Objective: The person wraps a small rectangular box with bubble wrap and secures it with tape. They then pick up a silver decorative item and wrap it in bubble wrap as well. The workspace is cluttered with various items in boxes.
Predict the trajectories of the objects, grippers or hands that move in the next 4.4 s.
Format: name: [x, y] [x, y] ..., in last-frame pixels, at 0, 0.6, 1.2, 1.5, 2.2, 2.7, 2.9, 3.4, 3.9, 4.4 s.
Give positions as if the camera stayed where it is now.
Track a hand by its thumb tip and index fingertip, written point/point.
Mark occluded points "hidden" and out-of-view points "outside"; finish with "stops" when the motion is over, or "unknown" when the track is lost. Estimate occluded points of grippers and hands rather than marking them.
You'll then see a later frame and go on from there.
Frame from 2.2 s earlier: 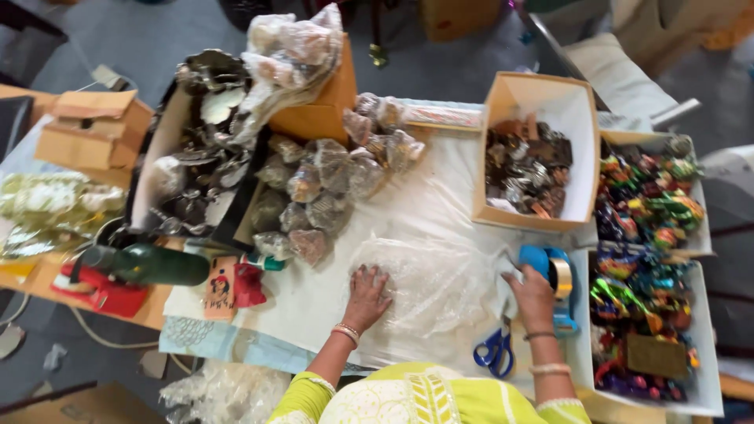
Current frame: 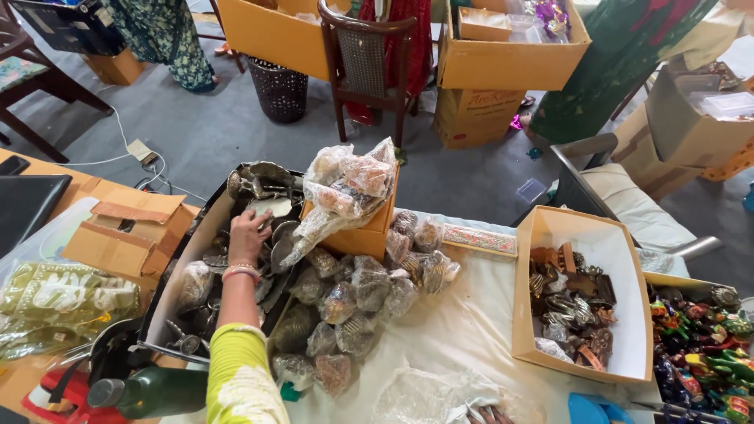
silver pedestal dish ornament: [271, 210] [246, 199] [272, 274] [344, 357] outside outside outside outside outside outside
white wiping cloth: hidden [469, 400] [473, 384] [471, 386] [475, 381] [472, 407] [460, 423] [491, 396] [503, 405] [569, 400]
left hand: [270, 229]/[272, 209] [254, 221]/[254, 206] [246, 270]/[244, 262] [316, 349]/[319, 348] [461, 408]/[464, 421] [480, 411]/[488, 415] [470, 401]/[475, 409] outside outside outside

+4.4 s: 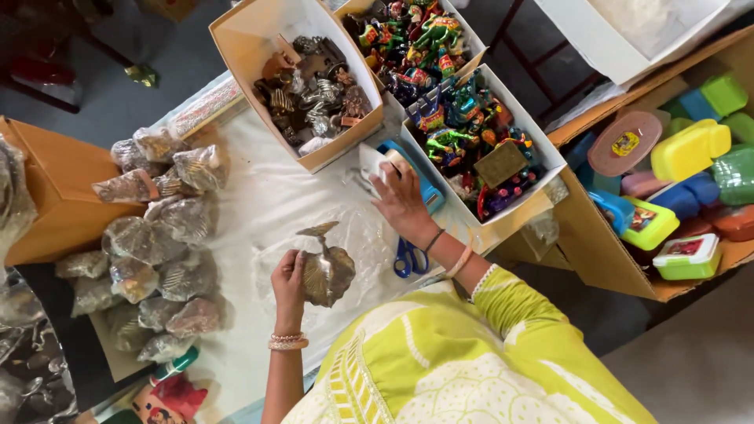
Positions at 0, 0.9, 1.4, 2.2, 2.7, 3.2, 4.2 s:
silver pedestal dish ornament: [324, 269] [353, 281] [350, 273] [371, 244] [301, 257] [295, 261] [294, 271]
white wiping cloth: [373, 166] [356, 188] [356, 188] [356, 188] [356, 188] [356, 188] [341, 175]
right hand: [373, 206]/[371, 182] [378, 249]/[363, 244] [372, 240]/[358, 237] [395, 223]/[389, 222] [314, 266]/[309, 249] [326, 271]/[316, 269] [335, 212]/[333, 205]

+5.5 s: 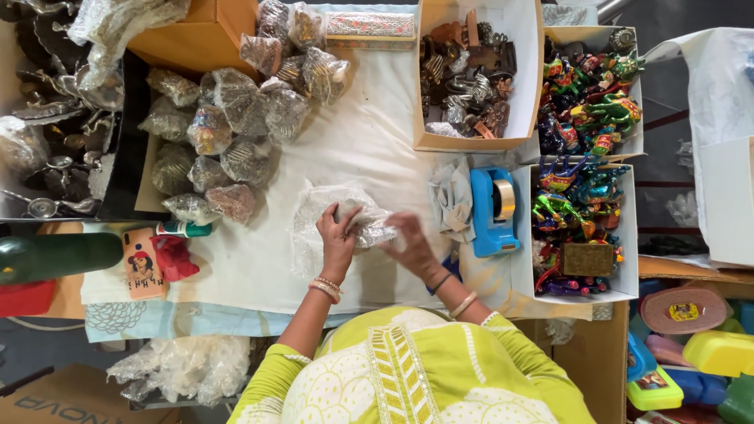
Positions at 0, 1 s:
left hand: [355, 230]/[362, 208] [355, 229]/[339, 212]
right hand: [381, 247]/[385, 225] [395, 218]/[393, 208]

